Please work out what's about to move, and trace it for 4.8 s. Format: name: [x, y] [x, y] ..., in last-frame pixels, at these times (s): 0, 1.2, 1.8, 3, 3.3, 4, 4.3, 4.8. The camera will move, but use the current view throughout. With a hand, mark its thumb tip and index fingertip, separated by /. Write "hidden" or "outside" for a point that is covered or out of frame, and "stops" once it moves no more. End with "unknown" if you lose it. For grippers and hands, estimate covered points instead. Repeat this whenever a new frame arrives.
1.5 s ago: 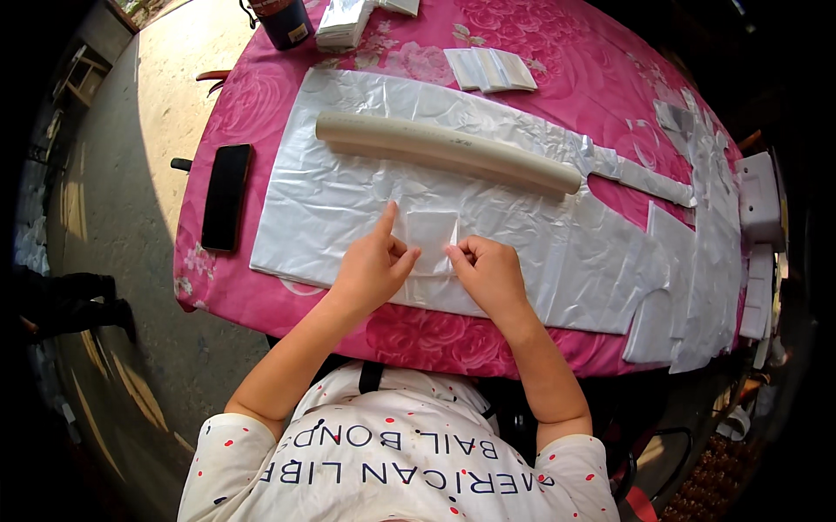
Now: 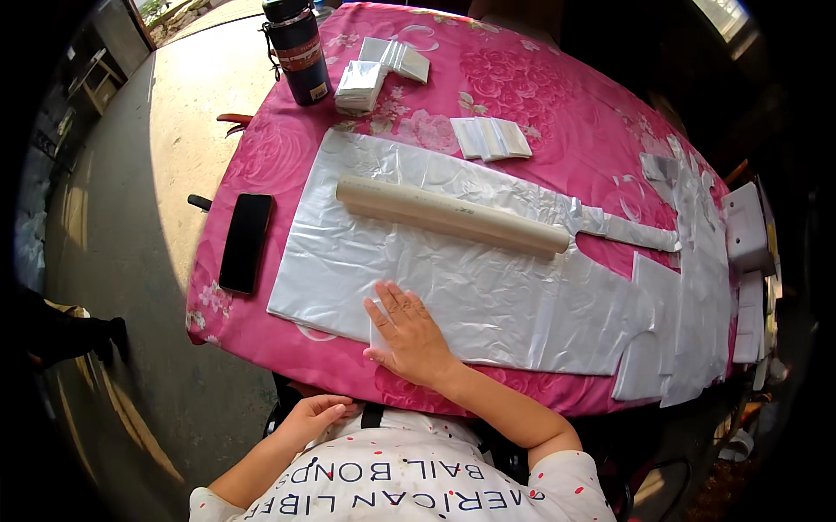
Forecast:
beige plastic pipe: [453, 214] [453, 214] [527, 281] [550, 314] [551, 312] [543, 311] stops
white plastic bag: [385, 329] [520, 141] stops
white plastic bag: [438, 268] [438, 268] [438, 268] [489, 272] [474, 275] [445, 258] [460, 258] [460, 258]
left hand: [346, 411]/[355, 402] [343, 386]/[343, 360] [454, 365]/[470, 326] [548, 352]/[552, 318] [437, 289]/[437, 290] [324, 217]/[334, 207] [532, 316]/[550, 285] [523, 323]/[529, 286]
right hand: [374, 344]/[378, 292] [520, 143]/[535, 134] [520, 358]/[541, 337] [562, 344]/[575, 336] [506, 398]/[533, 383] [513, 399]/[527, 396] [514, 400]/[525, 396] [549, 311]/[542, 333]

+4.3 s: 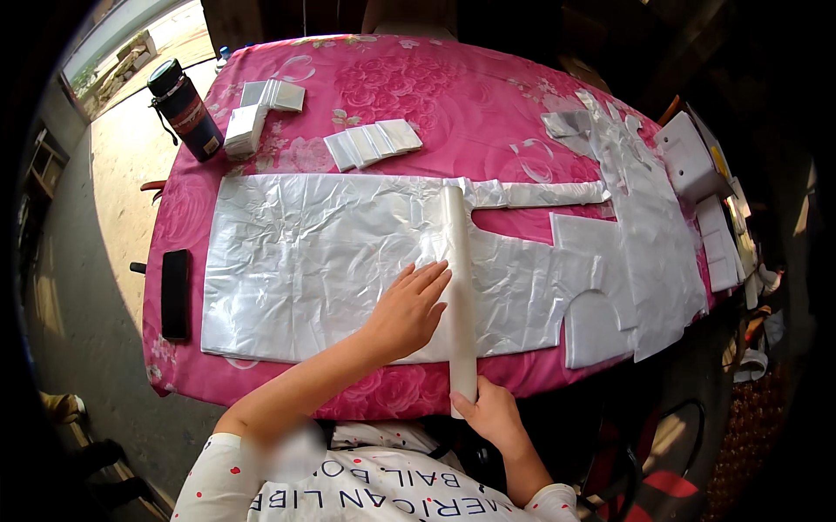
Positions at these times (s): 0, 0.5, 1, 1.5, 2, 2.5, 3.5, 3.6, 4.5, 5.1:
beige plastic pipe: [461, 298] [454, 298] [454, 298] [454, 298] [458, 303] [446, 303] [275, 285] [257, 286] [288, 303] [310, 317]
white plastic bag: [353, 268] [353, 268] [374, 264] [360, 250] [341, 259] [364, 270] [244, 250] [233, 244] [256, 283] [288, 298]
left hand: [437, 307]/[446, 272] [440, 316]/[437, 278] [439, 316]/[435, 278] [444, 314]/[439, 276] [412, 250]/[419, 226] [413, 195]/[413, 207] [248, 400]/[224, 372] [251, 398]/[210, 365] [260, 428]/[291, 402] [269, 409]/[305, 390]
right hand: [450, 394]/[468, 388] [461, 298]/[466, 321] [553, 181]/[544, 169] [256, 255]/[247, 237] [416, 287]/[410, 264] [452, 327]/[445, 285] [247, 323]/[228, 291] [223, 314]/[207, 284] [237, 296]/[252, 282] [269, 318]/[282, 299]

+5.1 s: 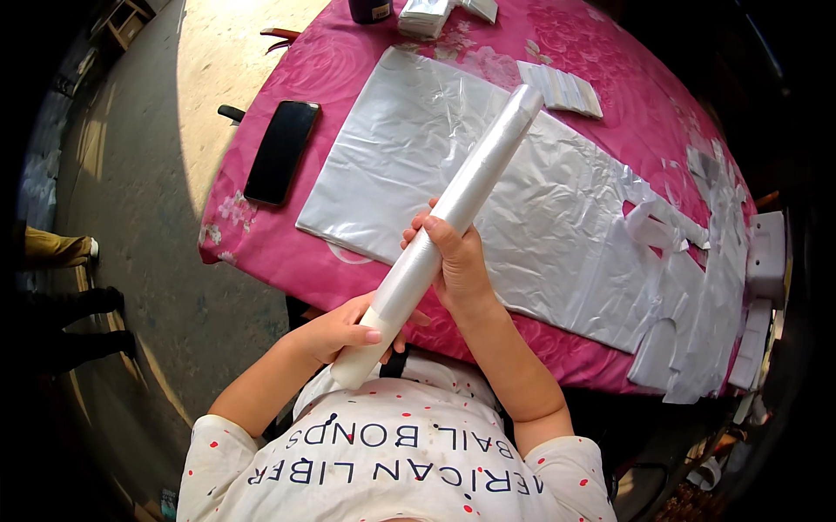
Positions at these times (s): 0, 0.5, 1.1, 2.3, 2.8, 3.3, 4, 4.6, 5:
beige plastic pipe: [441, 230] [442, 225] [388, 279] [470, 251] [478, 246] [593, 190] [513, 155] stops
white plastic bag: [457, 204] [467, 193] [420, 239] [489, 214] [492, 205] [492, 215] [471, 235] [471, 276] [466, 260]
left hand: [385, 325]/[415, 309] [392, 288]/[411, 299] [356, 336]/[368, 333] [451, 266]/[467, 230] [454, 339]/[470, 278] [455, 348]/[472, 289] [431, 350]/[457, 326] [424, 352]/[459, 304] [433, 283]/[467, 249]
right hand: [427, 217]/[432, 200] [412, 247]/[415, 217] [499, 160]/[492, 165] [548, 141]/[544, 146] [554, 156]/[553, 144] [594, 238]/[607, 210] [523, 181]/[522, 148] [481, 278]/[469, 260] [483, 276]/[475, 259]

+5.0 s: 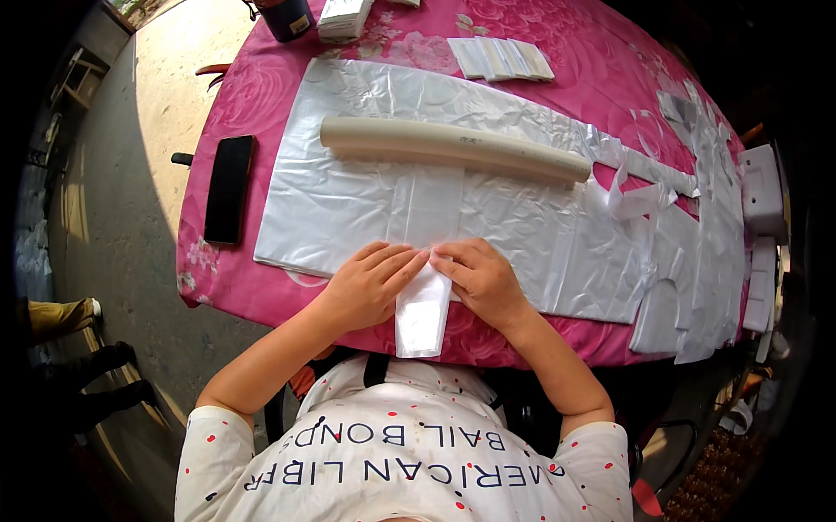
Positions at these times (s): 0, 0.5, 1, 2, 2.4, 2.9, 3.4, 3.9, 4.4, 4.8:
white plastic bag: [426, 261] [437, 217] [437, 221] [428, 240] [424, 229] [436, 234] [412, 237] [354, 324] [530, 59] [551, 74]
left hand: [400, 289]/[425, 249] [430, 277]/[433, 219] [420, 251]/[427, 214] [410, 273]/[412, 252] [411, 244]/[393, 200] [463, 280]/[431, 202] [357, 347]/[365, 332] [341, 358]/[342, 352] [360, 343]/[365, 316] [362, 337]/[370, 312]
right hand: [449, 273]/[436, 258] [448, 228]/[452, 237] [456, 236]/[436, 204] [449, 252]/[447, 249] [443, 229]/[452, 246] [454, 246]/[466, 249] [375, 259]/[380, 204] [349, 345]/[347, 331] [538, 49]/[536, 49] [514, 171]/[511, 133]

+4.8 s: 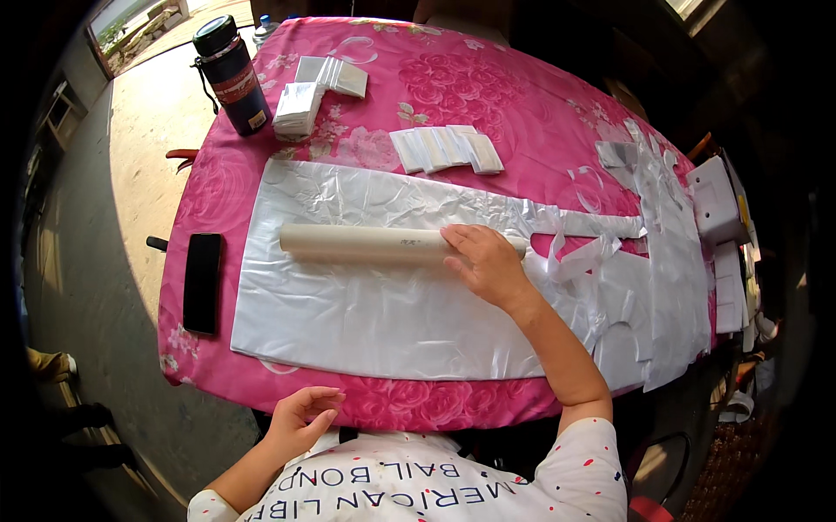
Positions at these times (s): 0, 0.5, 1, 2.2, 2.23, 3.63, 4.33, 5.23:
beige plastic pipe: [405, 244] [571, 291] [507, 314] [518, 322] [518, 322] [518, 326] stops
white plastic bag: [392, 290] [392, 290] [392, 290] [444, 286] [443, 287] [421, 282] [417, 274] [404, 271]
left hand: [332, 414]/[337, 392] [360, 430]/[366, 410] [449, 369]/[457, 324] [537, 360]/[533, 324] [540, 356]/[531, 324] [496, 339]/[502, 294] [490, 342]/[493, 297] [498, 334]/[505, 295]
right hand: [454, 256]/[448, 222] [561, 352]/[581, 320] [501, 364]/[518, 334] [568, 346]/[579, 345] [549, 354]/[562, 351] [496, 407]/[512, 402] [595, 215]/[591, 205] [303, 324]/[294, 274]

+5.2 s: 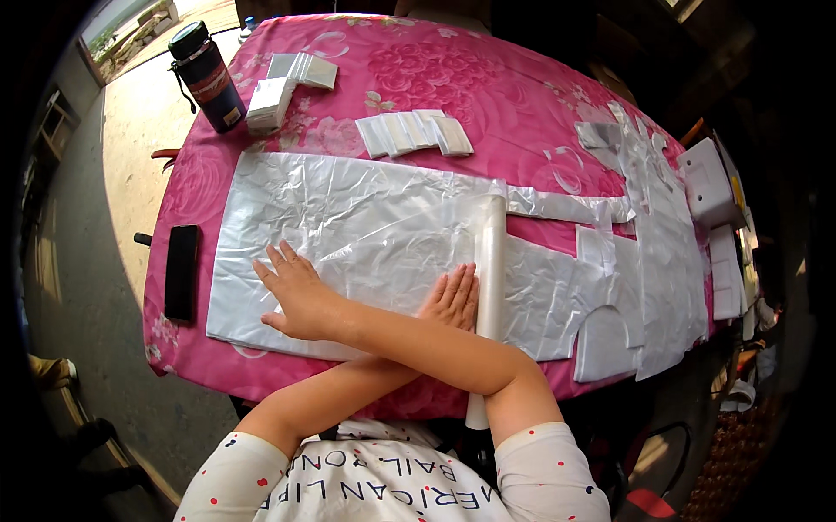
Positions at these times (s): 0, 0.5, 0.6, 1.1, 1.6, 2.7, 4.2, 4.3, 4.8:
beige plastic pipe: [490, 311] [485, 311] [483, 310] [408, 306] [340, 298] [228, 272] [298, 380] [297, 379] [300, 389]
white plastic bag: [372, 258] [376, 257] [378, 257] [380, 257] [333, 267] [247, 248] [316, 341] [309, 342] [317, 344]
left hand: [468, 320]/[473, 278] [465, 215]/[458, 198] [458, 193]/[456, 203] [336, 227]/[345, 216] [227, 375]/[231, 358] [258, 379]/[207, 335] [292, 427]/[302, 423] [289, 429]/[301, 425] [296, 437]/[300, 418]
right hand: [268, 312]/[259, 263] [493, 315]/[496, 285] [490, 321]/[492, 286] [324, 355]/[309, 313] [359, 322]/[338, 282] [220, 283]/[209, 237] [360, 235]/[358, 233] [345, 247]/[349, 250] [350, 265]/[354, 271]

